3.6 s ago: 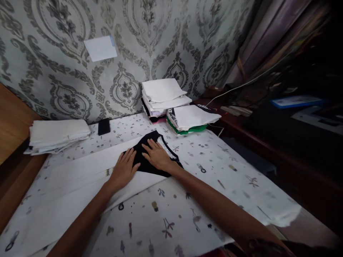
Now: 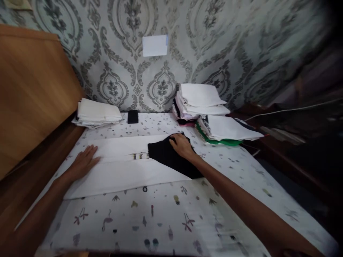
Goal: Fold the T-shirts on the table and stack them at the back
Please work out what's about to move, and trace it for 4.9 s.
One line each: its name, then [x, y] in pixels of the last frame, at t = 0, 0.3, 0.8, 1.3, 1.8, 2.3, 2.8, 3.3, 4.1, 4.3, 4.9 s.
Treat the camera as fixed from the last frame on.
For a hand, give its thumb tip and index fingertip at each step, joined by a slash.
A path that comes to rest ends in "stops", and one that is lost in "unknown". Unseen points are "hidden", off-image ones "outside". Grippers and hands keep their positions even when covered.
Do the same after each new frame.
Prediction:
black and white T-shirt: [138, 160] [137, 159] [138, 159] [138, 159] [141, 158] [155, 159] [154, 157] [155, 157] [155, 156] [155, 156] [156, 160]
left hand: [97, 157]/[96, 147] [90, 139]/[91, 134] [91, 144]/[94, 141] [89, 145]/[87, 143] [100, 134]/[100, 127] [145, 138]/[144, 136] [143, 139]/[144, 137] [143, 139]/[143, 136] [145, 142]/[144, 144] [145, 141]/[144, 143] [148, 144]/[144, 146]
right hand: [170, 140]/[170, 138] [139, 151]/[137, 147] [64, 207]/[72, 195] [75, 188]/[71, 188] [98, 177]/[94, 171] [151, 180]/[148, 175] [149, 171]/[144, 168] [151, 175]/[142, 163] [150, 173]/[143, 161] [151, 174]/[145, 163] [155, 159]/[151, 151]

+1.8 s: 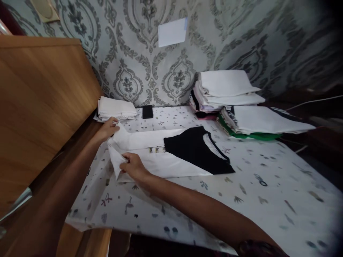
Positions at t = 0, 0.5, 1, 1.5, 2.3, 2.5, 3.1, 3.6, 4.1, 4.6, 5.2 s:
black and white T-shirt: [159, 152] [174, 153] [172, 152] [173, 151] [173, 151] [173, 150] [174, 155] stops
left hand: [119, 129]/[119, 123] [162, 133]/[161, 131] [159, 134]/[161, 132] [159, 133]/[160, 130] [161, 137]/[161, 138] [162, 135]/[161, 138] [165, 139]/[161, 140] [159, 134]/[161, 134] [158, 129]/[158, 131] [163, 137]/[165, 133] [157, 144]/[159, 144]
right hand: [121, 167]/[117, 162] [170, 173]/[167, 168] [168, 165]/[162, 161] [170, 168]/[161, 157] [169, 167]/[161, 155] [170, 167]/[163, 157] [173, 153]/[169, 145] [169, 144]/[166, 146] [169, 146]/[165, 147] [168, 146]/[165, 147] [166, 149]/[167, 152]

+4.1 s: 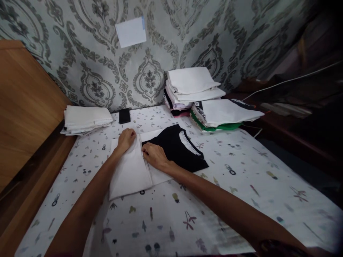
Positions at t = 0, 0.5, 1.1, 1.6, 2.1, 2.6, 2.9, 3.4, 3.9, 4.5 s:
left hand: [134, 135]/[135, 136] [139, 142]/[141, 138] [131, 152]/[134, 152] [135, 159]/[136, 152] [141, 170]/[142, 162] [127, 156]/[127, 147] [119, 147]/[118, 140] [114, 142]/[115, 143] [116, 140]/[117, 139] [111, 187]/[112, 181]
right hand: [145, 151]/[142, 153] [145, 152]/[142, 153] [142, 156]/[143, 159] [149, 158]/[147, 160] [147, 154]/[144, 156] [129, 145]/[129, 138] [130, 147]/[131, 140] stops

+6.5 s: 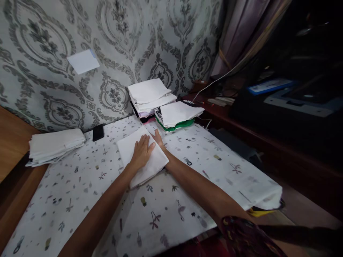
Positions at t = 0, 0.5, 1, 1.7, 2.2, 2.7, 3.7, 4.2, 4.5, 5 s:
black and white T-shirt: [143, 156] [143, 154] [143, 157] [144, 158] [140, 158] [142, 158] [144, 157] [122, 180] [121, 184] [147, 113]
left hand: [153, 143]/[149, 136] [155, 145]/[151, 136] [143, 147]/[146, 145] [123, 137]/[122, 141] [127, 184]/[122, 188] [128, 193]/[127, 199] [136, 177]/[132, 177] [92, 188]/[95, 188] [101, 193]/[100, 182] [126, 115]/[121, 107]

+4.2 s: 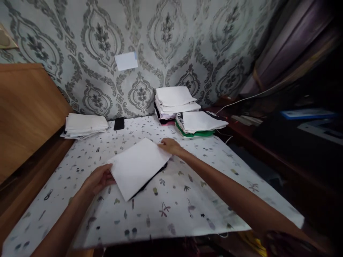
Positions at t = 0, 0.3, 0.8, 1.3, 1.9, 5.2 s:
black and white T-shirt: [139, 166] [137, 170] [171, 117] [176, 100] [178, 99] [173, 96]
cream sleeveless top: [86, 123] [86, 123] [86, 123] [86, 123] [86, 123] [126, 144]
left hand: [115, 165]/[116, 166] [123, 170]/[120, 163] [159, 110]/[153, 102] unknown
right hand: [159, 144]/[161, 145] [152, 150]/[150, 145] [195, 101]/[196, 101] [194, 91]/[197, 87] [173, 94]/[174, 89] [181, 134]/[180, 132]

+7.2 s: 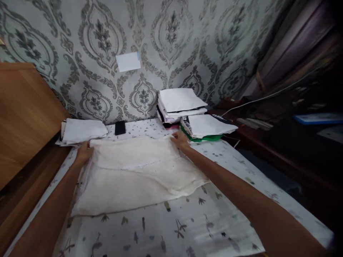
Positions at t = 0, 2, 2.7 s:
cream sleeveless top: [138, 171] [130, 196] [137, 185]
right hand: [172, 136]/[172, 135] [206, 184]/[196, 168] [212, 185]/[198, 171]

